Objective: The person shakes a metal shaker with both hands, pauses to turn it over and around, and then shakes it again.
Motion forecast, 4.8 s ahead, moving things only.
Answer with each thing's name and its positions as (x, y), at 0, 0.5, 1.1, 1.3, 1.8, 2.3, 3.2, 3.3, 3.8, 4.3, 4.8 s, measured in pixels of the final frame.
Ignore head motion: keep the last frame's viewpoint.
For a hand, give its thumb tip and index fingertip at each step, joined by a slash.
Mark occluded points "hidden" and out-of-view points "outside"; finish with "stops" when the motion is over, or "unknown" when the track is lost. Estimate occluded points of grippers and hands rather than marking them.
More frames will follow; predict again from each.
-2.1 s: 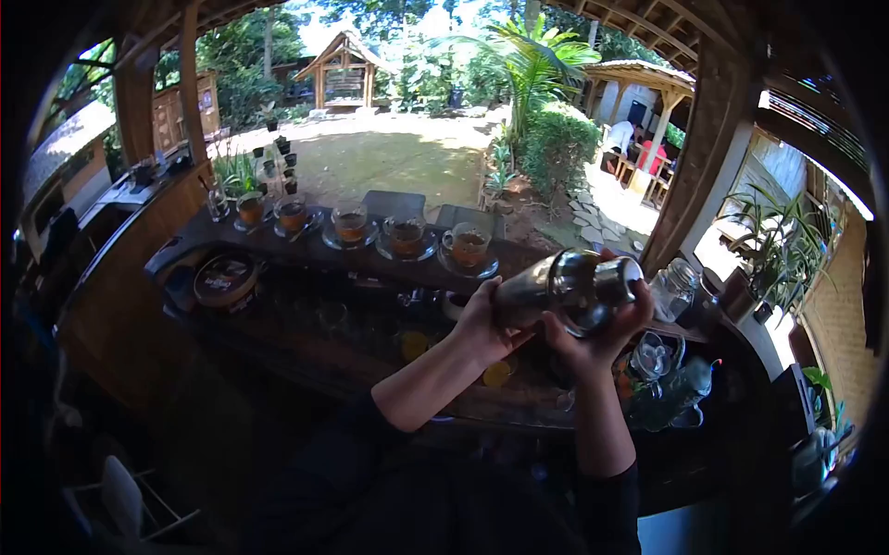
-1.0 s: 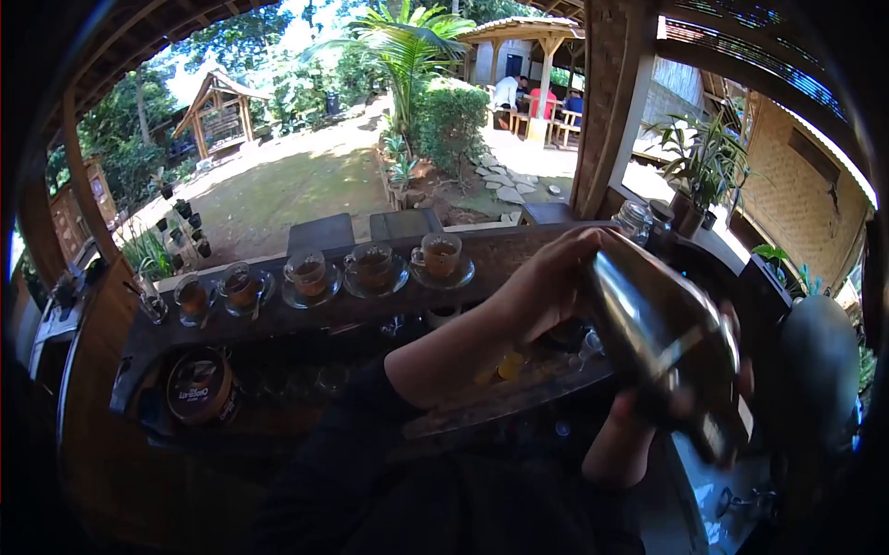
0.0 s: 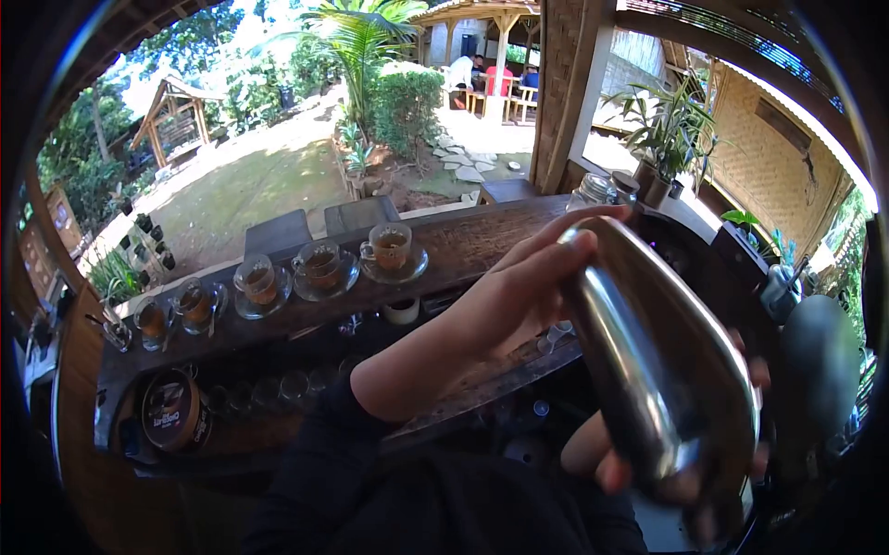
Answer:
stainless steel cocktail shaker: (664, 375) (710, 334) (673, 246) (701, 318) (656, 275) (682, 374) (688, 398) (704, 347) (714, 300) (733, 328) (699, 353)
left hand: (585, 225)/(616, 210) (641, 208)/(656, 198) (600, 232)/(612, 241) (637, 223)/(648, 204) (578, 243)/(595, 256) (571, 254)/(596, 256) (645, 271)/(671, 256) (636, 244)/(657, 248) (644, 261)/(652, 268) (676, 253)/(676, 241) (652, 266)/(659, 232)
right hand: (651, 381)/(764, 332) (670, 435)/(775, 397) (671, 271)/(743, 246) (677, 372)/(761, 320) (630, 312)/(741, 294) (614, 480)/(777, 446) (641, 460)/(722, 417) (657, 393)/(773, 377) (719, 322)/(779, 322) (730, 350)/(784, 322) (647, 409)/(728, 426)

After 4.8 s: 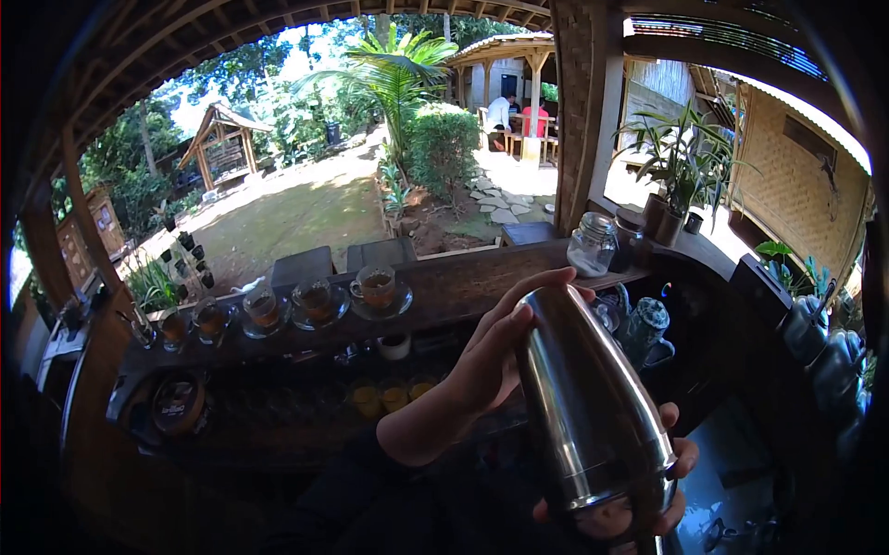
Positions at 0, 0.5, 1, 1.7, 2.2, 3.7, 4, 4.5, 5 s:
stainless steel cocktail shaker: (597, 416) (558, 404) (514, 402) (528, 427) (613, 369) (515, 316) (459, 391) (344, 322) (245, 352)
left hand: (526, 308)/(564, 268) (459, 288)/(516, 273) (435, 304)/(485, 301) (446, 312)/(512, 315) (516, 312)/(558, 313) (454, 289)/(494, 285) (403, 288)/(466, 277) (331, 295)/(369, 290) (243, 338)/(252, 321)
right hand: (528, 470)/(641, 513) (522, 553)/(656, 502) (428, 446)/outside (418, 499)/(585, 549) (532, 440)/(713, 435) (472, 363)/(585, 358) (392, 412)/(512, 422) (301, 373)/(307, 356) (230, 392)/(197, 355)

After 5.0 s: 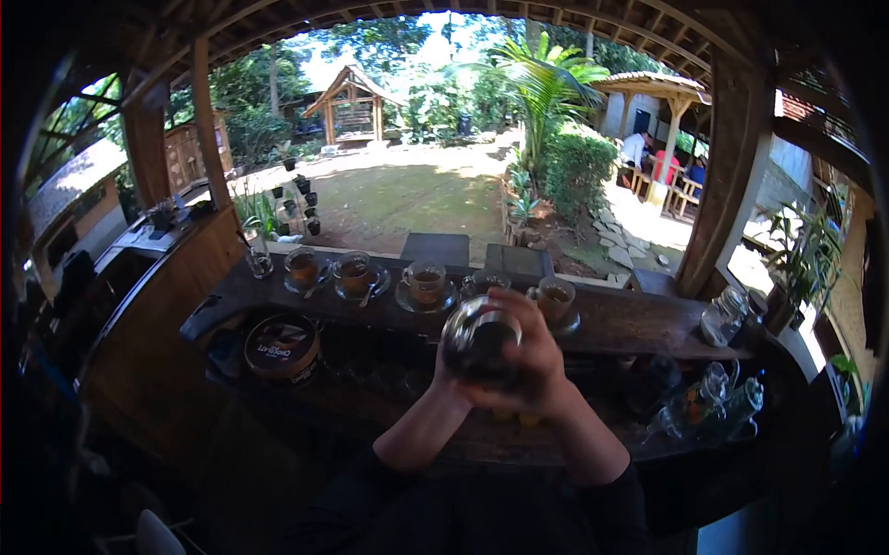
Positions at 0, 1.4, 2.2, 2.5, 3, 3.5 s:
stainless steel cocktail shaker: (482, 341) (489, 464) (380, 400) (433, 330) (469, 394) (499, 486)
left hand: (448, 319)/(475, 306) (404, 368)/(461, 353) (339, 316)/(378, 314) (389, 329)/(417, 321) (415, 346)/(451, 339) (428, 377)/(475, 374)
right hand: (465, 384)/(490, 345) (518, 537)/outside (384, 473)/(411, 498) (407, 384)/(462, 325) (476, 457)/(529, 438) (524, 550)/outside

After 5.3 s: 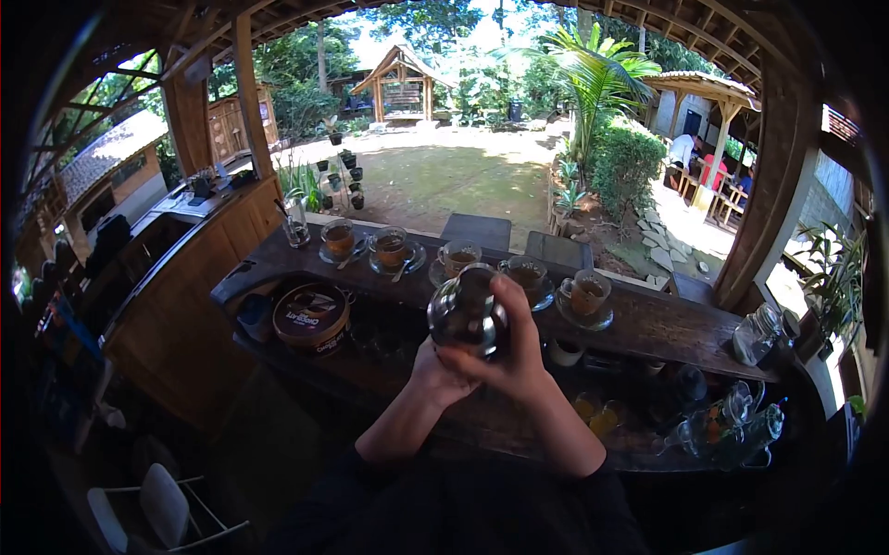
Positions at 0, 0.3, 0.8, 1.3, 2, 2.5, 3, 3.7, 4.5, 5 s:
stainless steel cocktail shaker: (468, 315) (486, 417) (599, 383) (612, 397) (498, 480) (392, 406) (393, 349) (358, 360) (360, 405) (473, 359)
left hand: (439, 323)/(470, 319) (468, 323)/(500, 319) (562, 346)/(586, 345) (541, 360)/(585, 336) (479, 353)/(523, 357) (398, 330)/(430, 321) (385, 327)/(413, 317) (363, 313)/(394, 309) (374, 319)/(396, 317) (450, 337)/(471, 337)
right hand: (449, 371)/(482, 315) (487, 472)/(519, 498) (620, 454)/(677, 408) (625, 466)/(690, 437) (502, 542)/outside (396, 480)/(393, 502) (358, 428)/(357, 400) (335, 412)/(324, 398) (363, 479)/(341, 499) (462, 440)/(489, 438)

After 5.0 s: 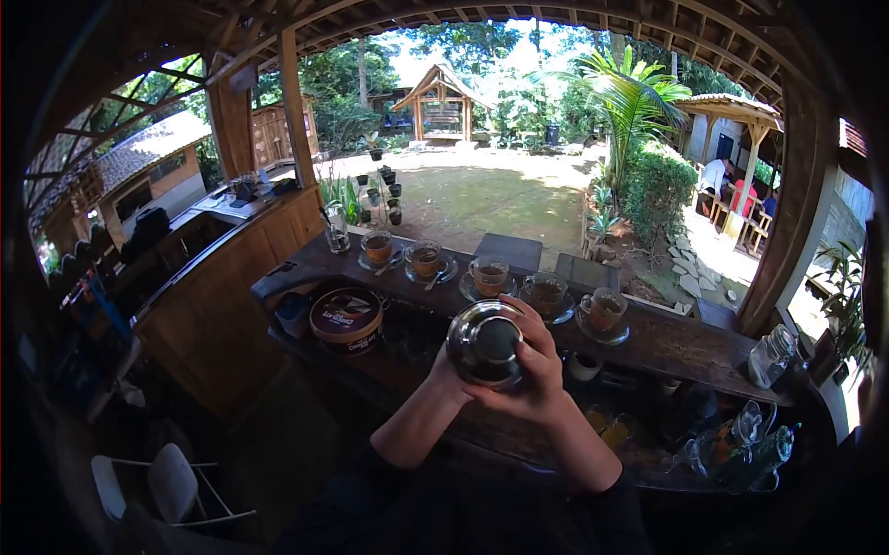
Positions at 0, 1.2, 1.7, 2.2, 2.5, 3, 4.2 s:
stainless steel cocktail shaker: (486, 343) (504, 384) (466, 330) (441, 341) (466, 336) (490, 389) (536, 414)
left hand: (470, 330)/(487, 329) (502, 341)/(529, 339) (452, 321)/(472, 313) (448, 306)/(478, 302) (463, 318)/(486, 316) (490, 324)/(519, 327) (518, 364)/(547, 355)
right hand: (470, 409)/(489, 393) (511, 428)/(533, 412) (454, 374)/(466, 329) (426, 387)/(427, 345) (446, 375)/(463, 334) (487, 450)/(499, 462) (550, 466)/(570, 460)

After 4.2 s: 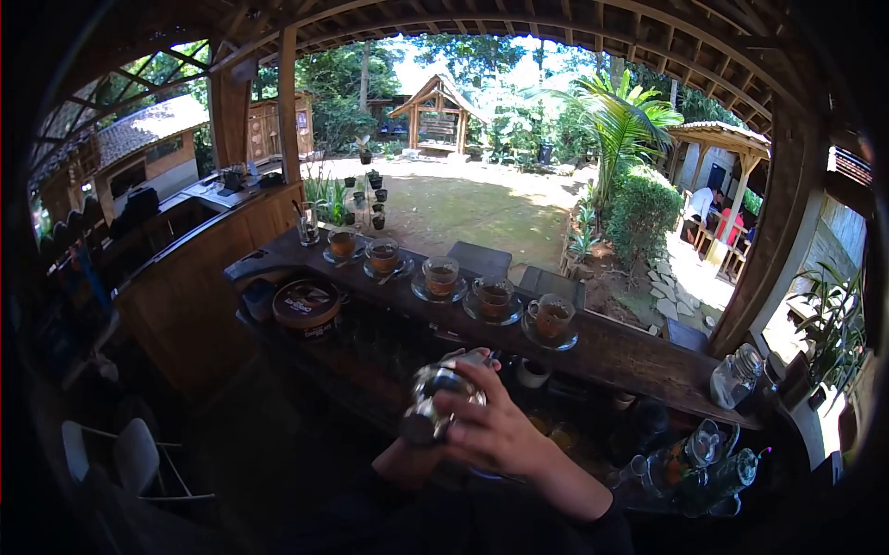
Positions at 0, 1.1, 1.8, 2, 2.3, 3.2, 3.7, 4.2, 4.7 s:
stainless steel cocktail shaker: (444, 398) (346, 323) (468, 370) (562, 382) (654, 474) (766, 425) (773, 489) (752, 550) (772, 515)
left hand: (444, 354)/(472, 347) (350, 296)/(371, 292) (451, 284)/(493, 294) (532, 290)/(565, 307) (668, 324)/(696, 345) (718, 337)/(731, 374) (750, 393)/(754, 419) (794, 414)/(798, 430) (782, 395)/(789, 410)
right hand: (446, 448)/(446, 435) (326, 360)/(313, 334) (443, 440)/(457, 400) (532, 456)/(595, 446) (551, 526)/outside unknown

